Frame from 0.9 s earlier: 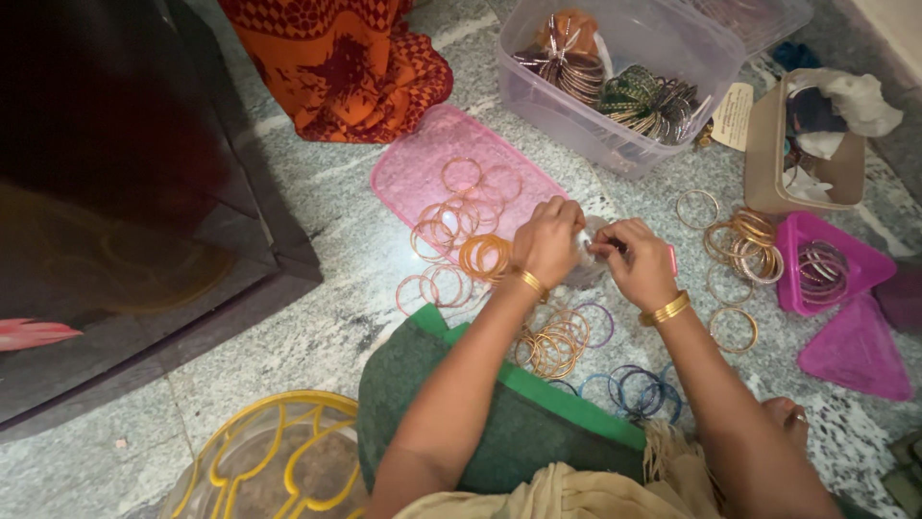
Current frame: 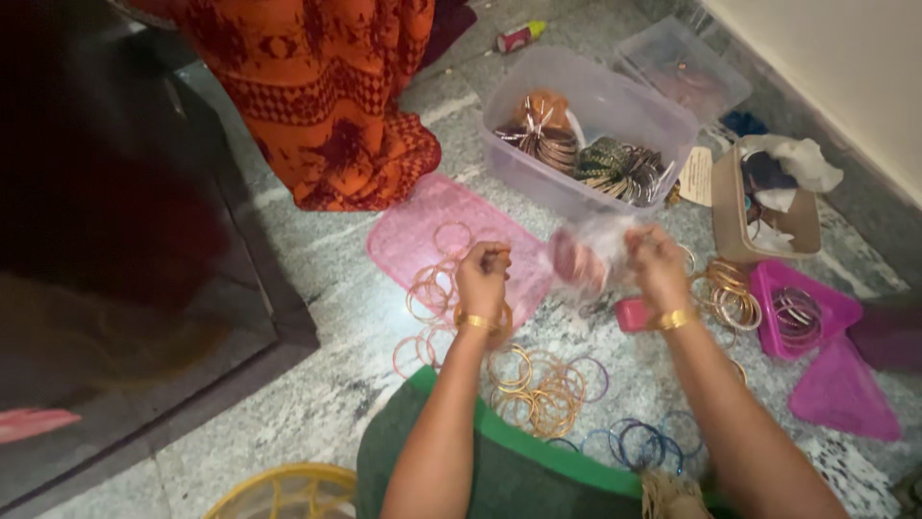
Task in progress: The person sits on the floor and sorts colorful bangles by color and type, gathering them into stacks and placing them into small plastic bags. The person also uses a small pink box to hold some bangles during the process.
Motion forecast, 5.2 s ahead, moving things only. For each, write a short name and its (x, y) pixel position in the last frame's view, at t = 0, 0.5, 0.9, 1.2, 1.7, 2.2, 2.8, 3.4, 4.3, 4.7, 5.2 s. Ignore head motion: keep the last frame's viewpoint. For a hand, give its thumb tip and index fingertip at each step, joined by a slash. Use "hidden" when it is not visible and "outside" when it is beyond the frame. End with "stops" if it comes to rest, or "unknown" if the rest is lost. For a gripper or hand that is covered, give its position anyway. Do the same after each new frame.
clear plastic bag of bangles: (583, 259) (593, 103) (581, 116) (577, 128) stops
stack of orange bangles: (486, 321) (486, 321) (486, 321) (486, 321) (476, 326) (515, 303) (521, 294) stops
bunch of thin pink bangles: (422, 353) (422, 353) (422, 353) (422, 353) (422, 353) (439, 363) (465, 369) (514, 335) (538, 288) (538, 280) (571, 285)
bunch of thin gold bangles: (536, 392) (536, 392) (536, 392) (536, 392) (536, 392) (536, 392) (536, 392) (536, 364) (569, 354) stops
left hand: (504, 253)/(506, 249) (512, 258)/(513, 253) (510, 260)/(513, 255) (448, 248)/(452, 242) (399, 278)/(396, 281) (409, 353)/(395, 345) (446, 346)/(435, 341) (515, 309)/(506, 279) (541, 292)/(530, 256) (544, 291)/(532, 252) (557, 303)/(551, 262)
right hand: (641, 239)/(635, 238) (629, 99)/(620, 99) (610, 122)/(619, 113) (602, 139)/(598, 115) (503, 361)/(485, 327) (530, 329)/(523, 307) (549, 365)/(544, 357) (580, 421)/(548, 401) (590, 310)/(593, 296) (585, 317)/(592, 313) (590, 305)/(595, 282)

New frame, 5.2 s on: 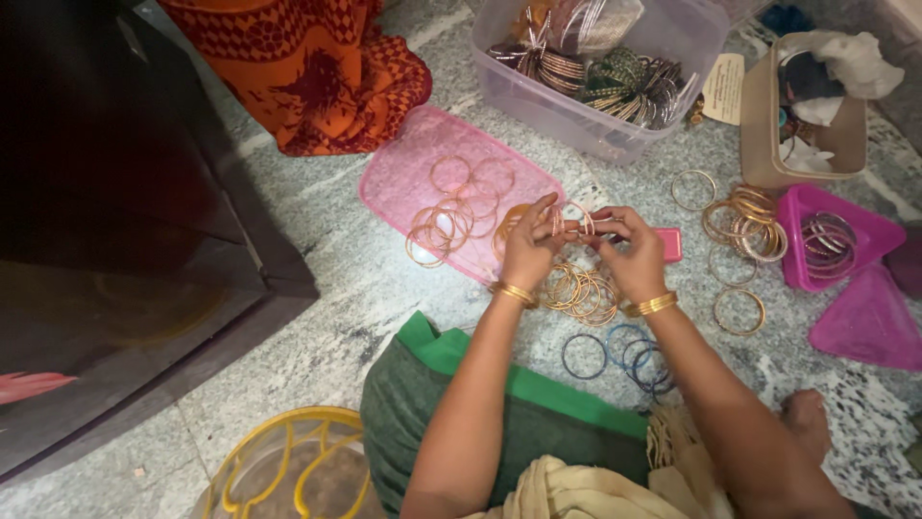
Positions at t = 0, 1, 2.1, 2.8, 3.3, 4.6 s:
bunch of thin pink bangles: (569, 221) (453, 226) (476, 263) stops
bunch of thin gold bangles: (579, 291) (579, 291) (579, 291) (582, 282) (588, 266) (591, 256)
left hand: (559, 238)/(553, 193) (488, 234)/(474, 198) (561, 274)/(576, 240) (558, 291)/(567, 251) (595, 319)/(618, 269) (604, 291)/(634, 265)
right hand: (593, 240)/(599, 215) (611, 256)/(629, 233) (668, 305)/(664, 286) (652, 370)/(657, 355) (640, 290)/(638, 272) (644, 297)/(645, 280)

